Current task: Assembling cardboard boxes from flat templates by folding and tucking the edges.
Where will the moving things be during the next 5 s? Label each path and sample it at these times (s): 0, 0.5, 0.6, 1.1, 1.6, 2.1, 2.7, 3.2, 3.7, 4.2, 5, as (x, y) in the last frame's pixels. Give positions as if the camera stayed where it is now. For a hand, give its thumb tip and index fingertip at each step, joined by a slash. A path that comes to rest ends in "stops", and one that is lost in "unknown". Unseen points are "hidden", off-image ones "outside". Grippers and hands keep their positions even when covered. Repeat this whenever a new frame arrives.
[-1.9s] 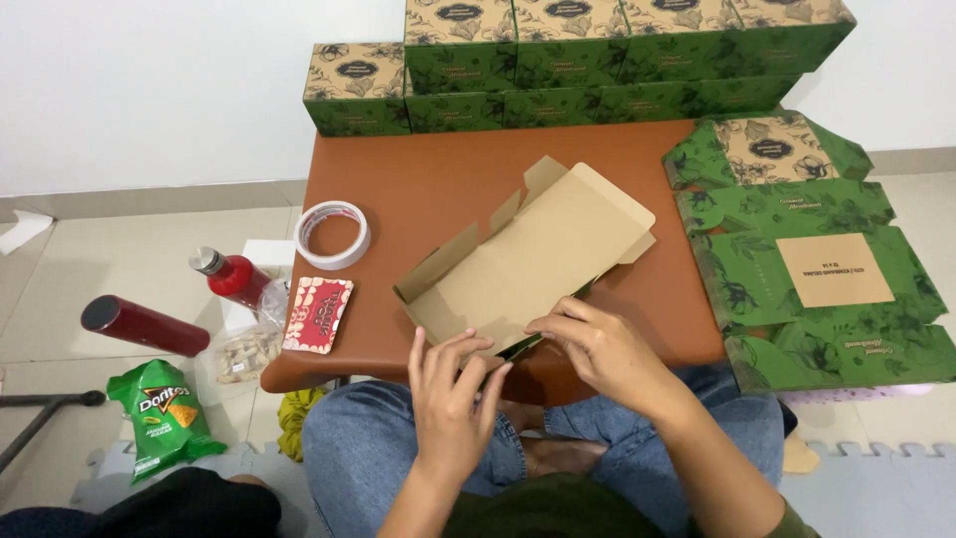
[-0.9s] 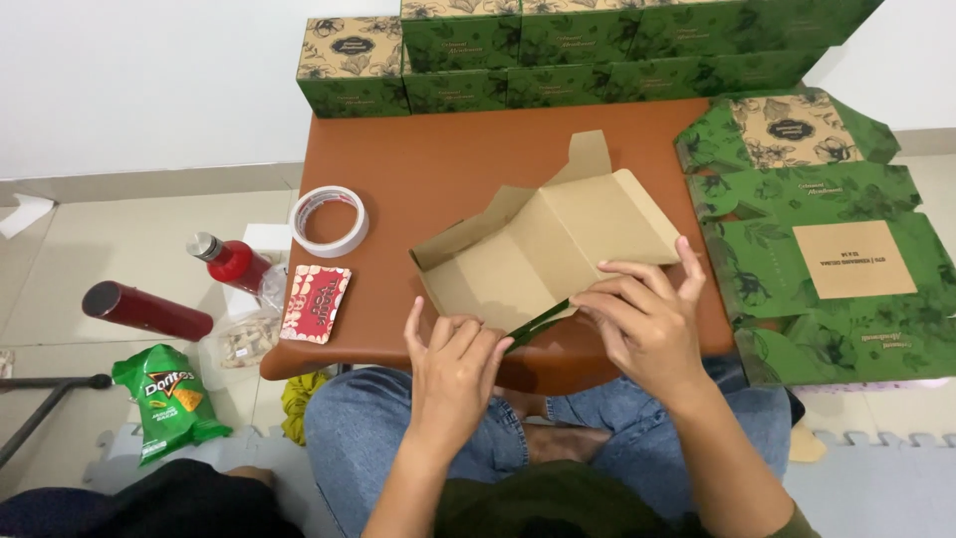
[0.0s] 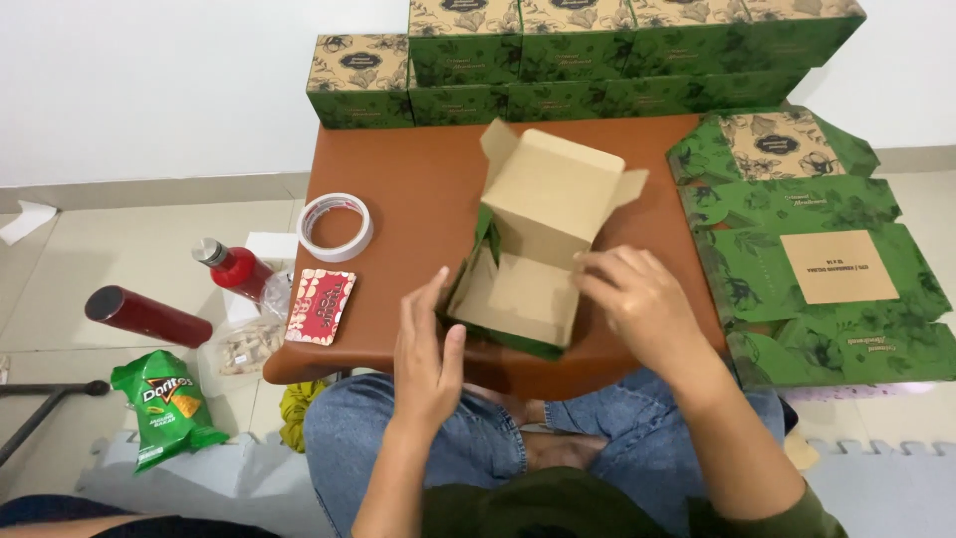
green floral cardboard box: (541, 247) (539, 251) (536, 248) (532, 249) (541, 246) (553, 249) (553, 250) (554, 244) (554, 244) (554, 244) (555, 233)
red patterned card: (320, 306) (320, 306) (320, 306) (320, 306) (320, 306) (318, 289) (307, 297) (528, 366) (541, 273) (560, 274) (560, 274)
left hand: (457, 326)/(446, 270) (507, 299)/(527, 285) (483, 288)/(492, 281) (513, 309)/(522, 299) (522, 310)/(537, 307) (345, 307)/(322, 291) (312, 321)/(306, 312) (500, 342)/(512, 339) (478, 310)/(492, 300) (463, 295)/(477, 286) (470, 191)/(461, 176)
right hand: (591, 276)/(578, 282) (574, 334)/(566, 328) (580, 334)/(570, 329) (569, 332)/(564, 332) (539, 364)/(544, 325) (578, 342)/(560, 324) (572, 343)/(558, 322) (549, 361)/(537, 334) (563, 256)/(569, 271) (577, 261)/(581, 259) (673, 214)/(687, 178)

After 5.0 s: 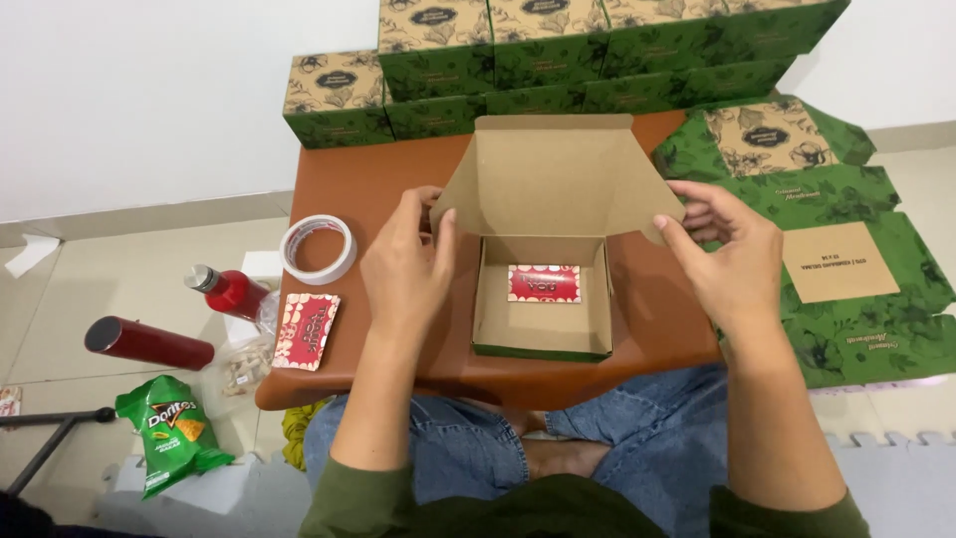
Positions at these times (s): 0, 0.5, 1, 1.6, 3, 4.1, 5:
green floral cardboard box: (544, 247) (547, 299) (548, 302) (539, 307) (534, 308) (491, 272) (338, 99)
left hand: (450, 212)/(440, 197) (464, 300)/(460, 238) (473, 317)/(488, 263) (449, 296)/(453, 241) (479, 363)/(473, 341) (439, 324)/(441, 309) (290, 143)/(282, 118)
right hand: (662, 223)/(674, 186) (640, 320)/(638, 269) (624, 312)/(615, 265) (615, 320)/(608, 280) (607, 367)/(603, 337) (560, 315)/(546, 310) (394, 128)/(382, 117)

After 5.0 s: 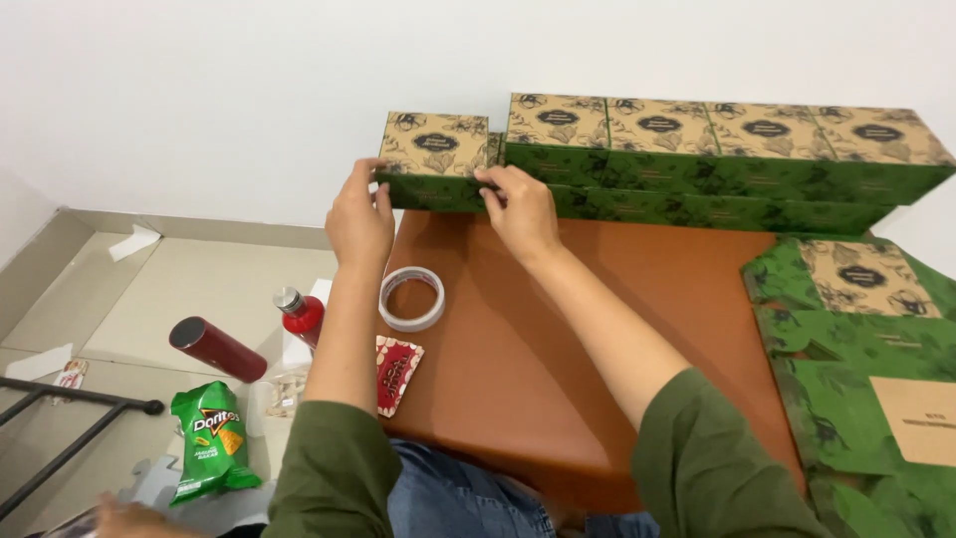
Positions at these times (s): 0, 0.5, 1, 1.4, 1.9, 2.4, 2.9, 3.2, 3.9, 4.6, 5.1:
green floral cardboard box: (435, 157) (450, 129) (443, 127) stops
flat green cardboard box template: (881, 381) (881, 381) (881, 381) (881, 381) (881, 381) (881, 381) (881, 381) (881, 381) (902, 369) (902, 366) (933, 363)
left hand: (382, 191)/(382, 168) (398, 155)/(400, 137) (478, 231)/(473, 211) (579, 406)/(578, 355) (612, 439)/(604, 382) (793, 486)/(807, 428) (791, 488)/(825, 443) (771, 486)/(836, 485) (778, 492)/(832, 483) (758, 483)/(837, 483) (767, 490)/(841, 489)
right hand: (485, 193)/(477, 182) (500, 155)/(492, 144) (520, 219)/(514, 192) (590, 389)/(587, 345) (662, 475)/(663, 411) (837, 526)/(869, 479) outside/(870, 478) outside/(867, 482) outside/(874, 484) (902, 536)/(903, 496) outside

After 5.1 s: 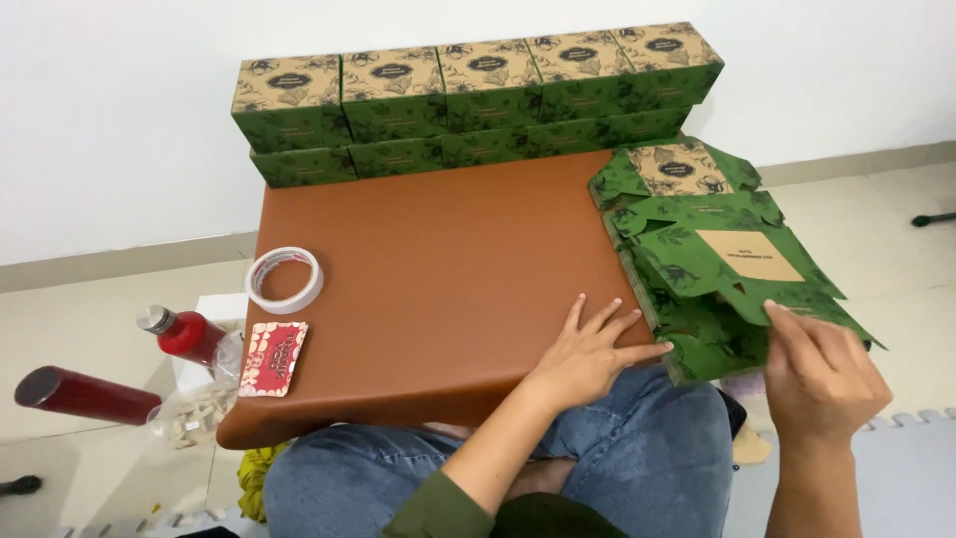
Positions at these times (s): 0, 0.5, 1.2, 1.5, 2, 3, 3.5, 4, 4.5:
flat green cardboard box template: (727, 244) (672, 199) (513, 284) (514, 286) (483, 288) (476, 277) (468, 275) (475, 271) (475, 283)
left hand: (616, 362)/(663, 344) (617, 413)/(579, 324) (473, 431)/(481, 393) (455, 419)/(469, 380) (421, 415)/(433, 387) (412, 364)/(417, 298) (400, 361)/(411, 295) (394, 350)/(386, 300) (447, 397)/(414, 338)
right hand: (790, 310)/(779, 304) (831, 234)/(867, 201) (586, 390)/(648, 327) (561, 411)/(587, 347) (541, 403)/(544, 384) (473, 355)/(468, 312) (531, 335)/(542, 297) (418, 355)/(425, 317) (519, 365)/(535, 305)

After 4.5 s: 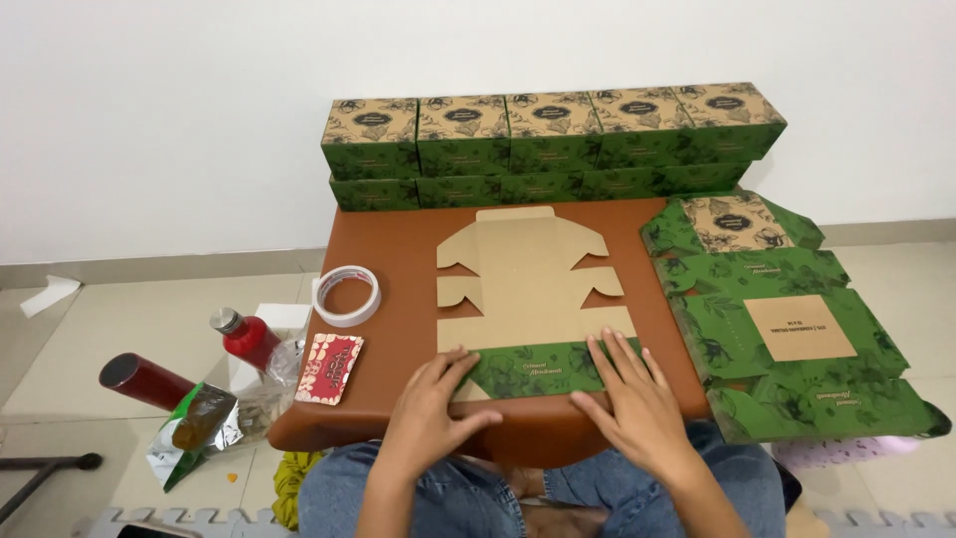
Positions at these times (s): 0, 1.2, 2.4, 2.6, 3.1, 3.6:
flat green cardboard box template: (530, 309) (533, 329) (559, 333) stops
left hand: (502, 417)/(474, 357) (456, 344)/(438, 315) (496, 266)/(505, 241) (536, 279)/(538, 229) (570, 349)/(543, 301) (562, 344)/(547, 304)
right hand: (574, 395)/(594, 338) (521, 335)/(527, 308) (585, 409)/(598, 386) (582, 413)/(599, 395) (589, 408)/(618, 362) (565, 350)/(586, 279)

